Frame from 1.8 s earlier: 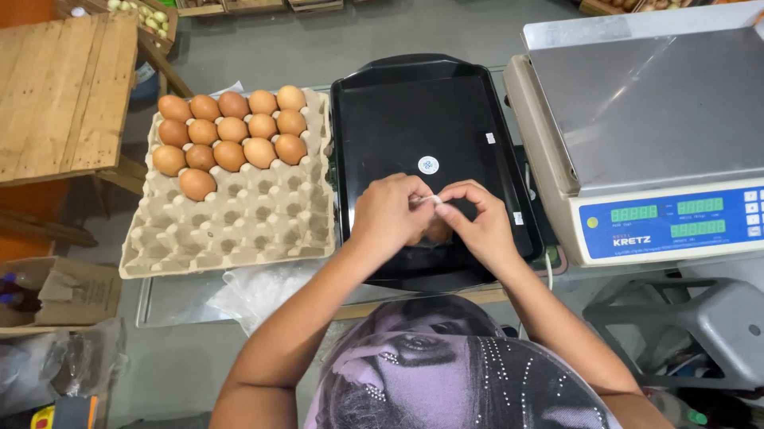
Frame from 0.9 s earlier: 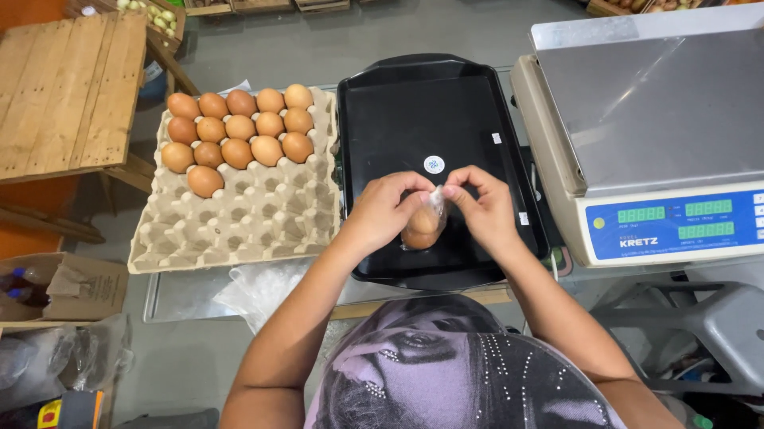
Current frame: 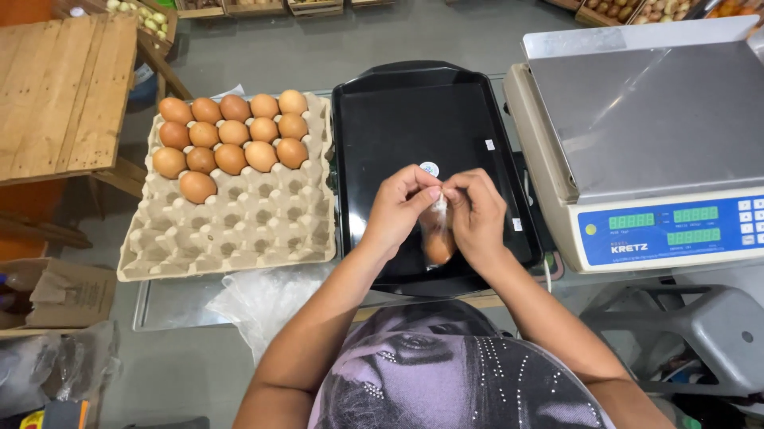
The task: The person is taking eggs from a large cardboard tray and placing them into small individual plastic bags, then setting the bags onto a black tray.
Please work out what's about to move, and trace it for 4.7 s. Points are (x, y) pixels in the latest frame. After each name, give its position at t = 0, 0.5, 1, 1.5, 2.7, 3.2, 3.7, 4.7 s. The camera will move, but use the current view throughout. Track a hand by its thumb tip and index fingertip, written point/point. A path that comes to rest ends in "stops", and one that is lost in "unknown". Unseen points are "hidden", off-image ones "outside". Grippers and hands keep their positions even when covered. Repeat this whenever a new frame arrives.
knotted plastic bag of eggs: (437, 234) (423, 239) (412, 238) (419, 237) (427, 231) (429, 216) (427, 210) (447, 90)
left hand: (440, 188)/(445, 183) (433, 219)/(435, 211) (420, 214)/(420, 207) (417, 215)/(418, 214) (430, 215)/(423, 216) (438, 230)/(409, 179) (428, 232)/(397, 182) (332, 257)/(343, 245)
right hand: (448, 185)/(444, 188) (428, 194)/(427, 196) (420, 213)/(418, 205) (418, 205)/(418, 203) (435, 207)/(435, 211) (449, 180)/(446, 181) (415, 215)/(422, 181) (432, 104)/(473, 69)

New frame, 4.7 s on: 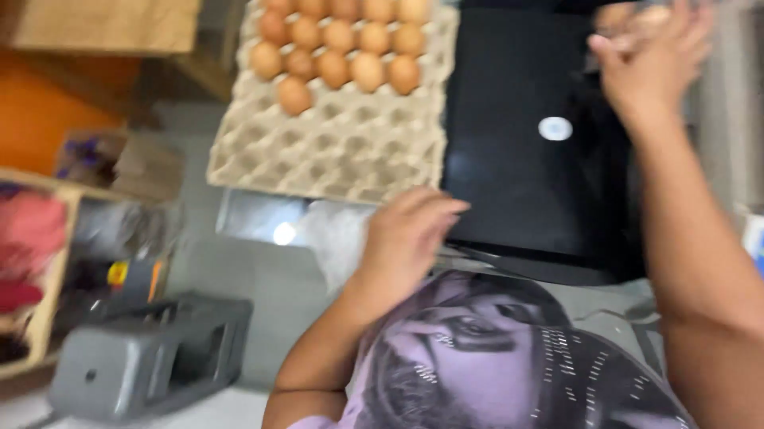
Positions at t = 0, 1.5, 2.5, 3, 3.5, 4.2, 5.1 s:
knotted plastic bag of eggs: (628, 26) (652, 37) stops
small clear plastic bag: hidden (618, 215) (594, 274) (616, 322) (527, 201) (519, 199) (516, 213)
brown egg: (403, 73) (403, 73) (403, 73) (403, 73) (403, 73) (409, 71) (512, 202)
left hand: (447, 218)/(466, 208) (593, 176)/(575, 185) (579, 200)/(561, 235) (584, 325)/(551, 314) (481, 231)/(482, 204) (397, 93)/(414, 57) (514, 220)/(497, 196)
right hand: (594, 42)/outside (623, 208)/(641, 120) (707, 242)/(660, 262) (701, 398)/(670, 374) (557, 234)/(554, 223) (532, 231)/(563, 167) (508, 231)/(536, 169)

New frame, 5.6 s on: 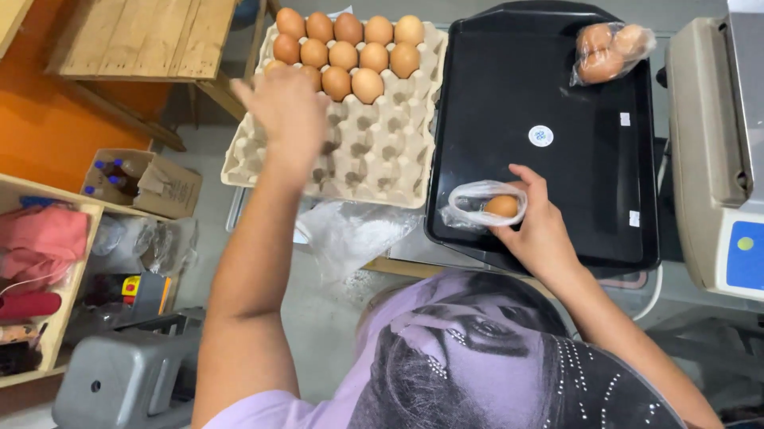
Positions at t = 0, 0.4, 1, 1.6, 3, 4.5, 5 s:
small clear plastic bag: (483, 205) (480, 207) (487, 216) (486, 216) (490, 200) (505, 203) (518, 204)
brown egg: (313, 100) (323, 94) (472, 212) (475, 207) (479, 200) hidden hidden
left hand: (313, 98)/(303, 89) (346, 99)/(314, 80) (463, 236)/(485, 183) (448, 214)/(472, 156) (350, 88)/(365, 81) (471, 208)/(493, 183) (506, 209)/(487, 205)
right hand: (491, 224)/(513, 168) (485, 232)/(512, 171) (486, 234)/(508, 175) (487, 237)/(501, 176) (487, 229)/(521, 167) (527, 211)/(545, 208) (538, 202)/(552, 175)

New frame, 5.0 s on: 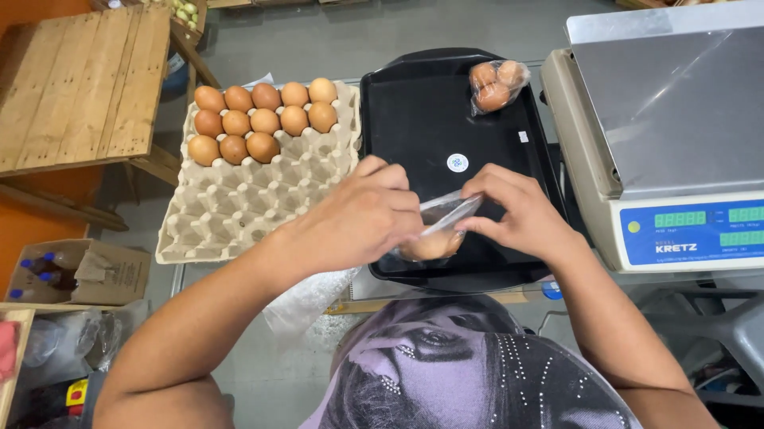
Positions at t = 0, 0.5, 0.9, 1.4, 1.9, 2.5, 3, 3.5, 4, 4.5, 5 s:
small clear plastic bag: (436, 229) (429, 232) (430, 232) (442, 218) (456, 227) (451, 228) (452, 228) (454, 224) (463, 233) (459, 236) (455, 234)
left hand: (423, 236)/(406, 235) (397, 206)/(415, 189) (416, 226)/(425, 237) (454, 236)/(461, 220) (445, 217)/(439, 207) (457, 211)/(455, 210) (454, 201)/(467, 198) (445, 210)/(440, 212) (467, 192)/(471, 190) (466, 210)/(467, 204) (455, 201)/(455, 207)
right hand: (455, 223)/(460, 198) (440, 248)/(444, 195) (444, 221)/(451, 209) (447, 215)/(454, 224) (454, 200)/(451, 201) (462, 215)/(465, 208) (467, 207)/(470, 198) (481, 199)/(486, 199) (469, 192)/(465, 194) (469, 191)/(464, 194) (463, 213)/(480, 188)

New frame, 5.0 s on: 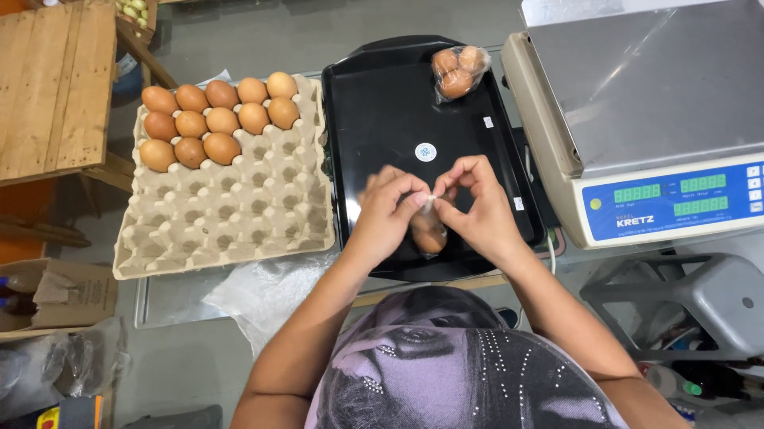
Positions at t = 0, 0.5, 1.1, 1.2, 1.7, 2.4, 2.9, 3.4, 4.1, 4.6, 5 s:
small clear plastic bag: (427, 226) (436, 221) (435, 215) (431, 212) (443, 123) (446, 125) (465, 123) stops
small clear plastic bag: hidden hidden hidden hidden hidden (269, 301) (216, 288) (382, 233) (478, 270) (539, 267) (482, 269)
left hand: (425, 193)/(426, 199) (435, 199)/(434, 200) (424, 191)/(423, 201) (419, 189)/(418, 201) (381, 223)/(384, 203) (260, 316)/(242, 359) (190, 276)/(204, 260) (349, 173)/(349, 181) (438, 226)/(430, 226) (500, 183)/(483, 226) (459, 316)/(447, 300)
right hand: (434, 204)/(449, 178) (439, 197)/(443, 198) (447, 195)/(450, 196) (418, 244)/(444, 191) (452, 123)/(458, 107) (445, 152)/(443, 108) (341, 240)/(335, 221) (419, 155)/(414, 175) (502, 169)/(470, 197) (605, 283)/(577, 263) (512, 314)/(511, 296)

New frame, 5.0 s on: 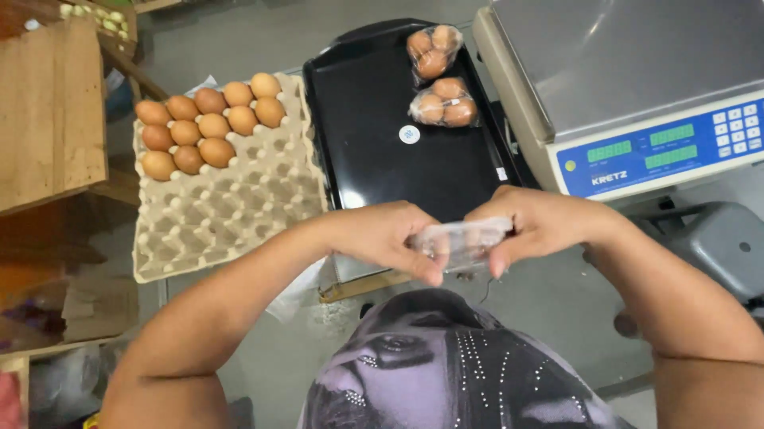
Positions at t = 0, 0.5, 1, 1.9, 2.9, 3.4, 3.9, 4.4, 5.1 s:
small clear plastic bag: (460, 241) (392, 218) (406, 200) (390, 194) (415, 193) (389, 195) (386, 197) (411, 202) (404, 203)
brown egg: (216, 153) (216, 153) (216, 153) (219, 151) (406, 186) (400, 195) (392, 196) (400, 201) (413, 207)
brown egg: (187, 160) (187, 160) (187, 160) (187, 160) (187, 160) (193, 154) (202, 139) (400, 187) (389, 206)
left hand: (442, 284)/(433, 272) (363, 236)/(353, 238) (378, 218)/(372, 211) (218, 166)/(213, 140) (409, 203)/(394, 160) (216, 160)/(173, 154) (225, 138)/(197, 145) (415, 201)/(398, 183) (389, 228)/(388, 165)
right hand: (485, 276)/(487, 262) (424, 224)/(416, 219) (442, 225)/(437, 210) (415, 219)/(408, 190) (409, 214)/(412, 168) (398, 213)/(402, 161) (398, 216)/(392, 160) (403, 218)/(402, 157) (409, 232)/(398, 193)

